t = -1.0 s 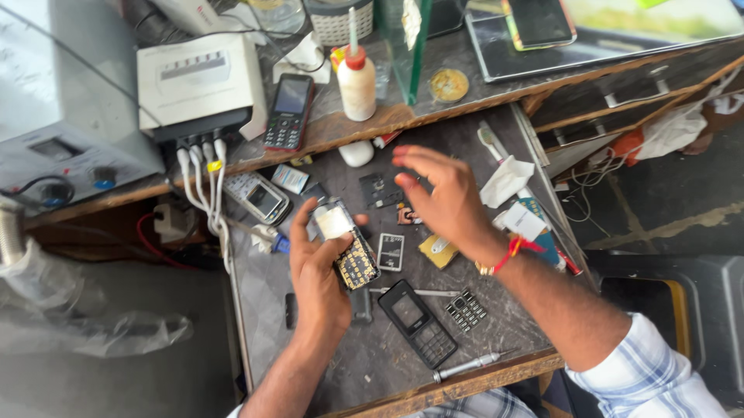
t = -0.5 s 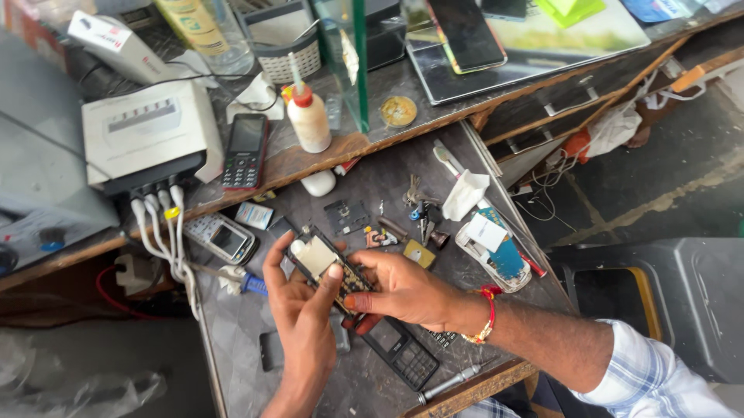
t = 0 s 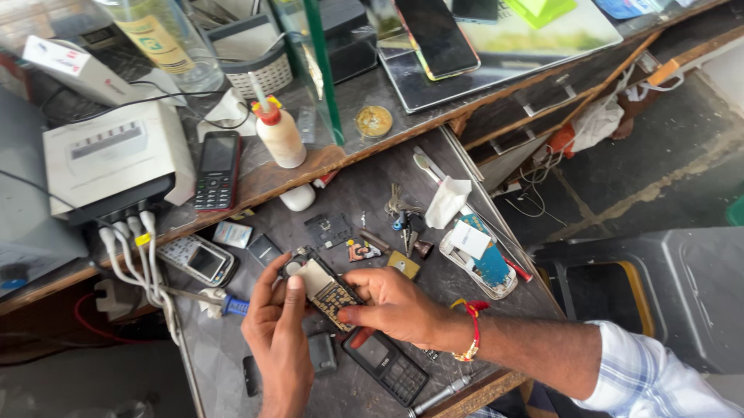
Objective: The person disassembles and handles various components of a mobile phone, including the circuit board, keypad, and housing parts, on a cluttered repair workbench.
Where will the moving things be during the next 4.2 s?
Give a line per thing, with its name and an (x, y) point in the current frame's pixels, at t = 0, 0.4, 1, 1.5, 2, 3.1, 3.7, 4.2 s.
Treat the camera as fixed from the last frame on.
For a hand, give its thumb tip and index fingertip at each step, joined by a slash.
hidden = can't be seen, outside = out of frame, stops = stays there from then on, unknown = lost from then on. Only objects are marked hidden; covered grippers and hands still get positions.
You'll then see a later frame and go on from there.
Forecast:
opened phone body with exposed circuit board: (324, 291) (323, 296) (321, 305) (319, 305) (324, 296) (317, 307) stops
left hand: (296, 281)/(288, 258) (295, 278)/(292, 257) (305, 280)/(298, 260) (303, 280)/(298, 262) (299, 290)/(293, 264) (317, 294)/(299, 272) (301, 292)/(298, 271) (304, 288)/(302, 268)
right hand: (341, 314)/(326, 299) (334, 318)/(326, 306) (337, 321)/(332, 315) (336, 308)/(330, 314) (342, 304)/(326, 295) (340, 316)/(327, 312) stops

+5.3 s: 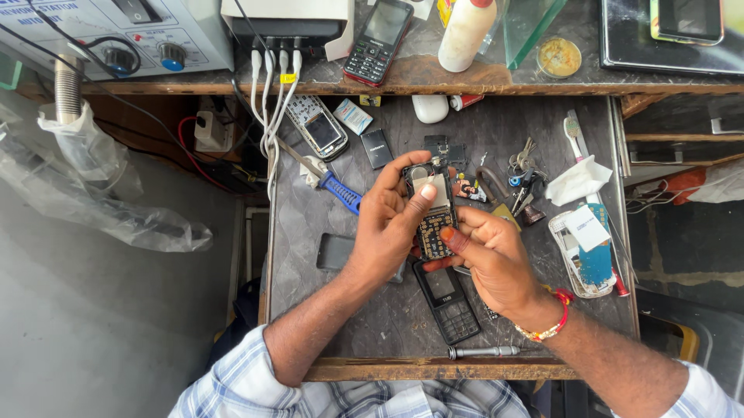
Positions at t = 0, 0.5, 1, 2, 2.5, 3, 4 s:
opened phone body with exposed circuit board: (432, 211) (441, 203) (436, 210) (423, 217) (425, 217) (442, 224) (453, 222)
left hand: (431, 189)/(427, 153) (421, 196)/(422, 151) (438, 193)/(426, 161) (426, 188)/(429, 171) (433, 191)/(434, 168) (449, 204)/(454, 180) (449, 207)/(452, 172)
right hand: (448, 231)/(429, 218) (454, 224)/(433, 209) (450, 231)/(432, 214) (439, 239)/(425, 230) (442, 240)/(426, 229) (461, 226)/(442, 233) (463, 219)/(450, 226)

